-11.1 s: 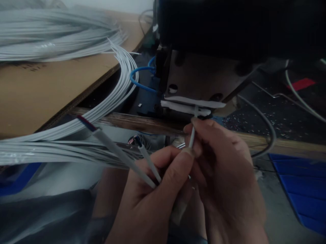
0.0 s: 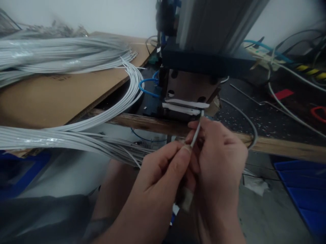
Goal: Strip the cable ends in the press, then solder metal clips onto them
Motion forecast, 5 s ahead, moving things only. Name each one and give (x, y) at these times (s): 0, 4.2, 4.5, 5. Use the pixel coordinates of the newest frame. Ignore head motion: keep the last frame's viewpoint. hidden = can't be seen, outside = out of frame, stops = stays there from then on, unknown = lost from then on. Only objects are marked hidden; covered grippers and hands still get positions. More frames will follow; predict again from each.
bunch of grey cable ends: (196, 136) hidden hidden (192, 149)

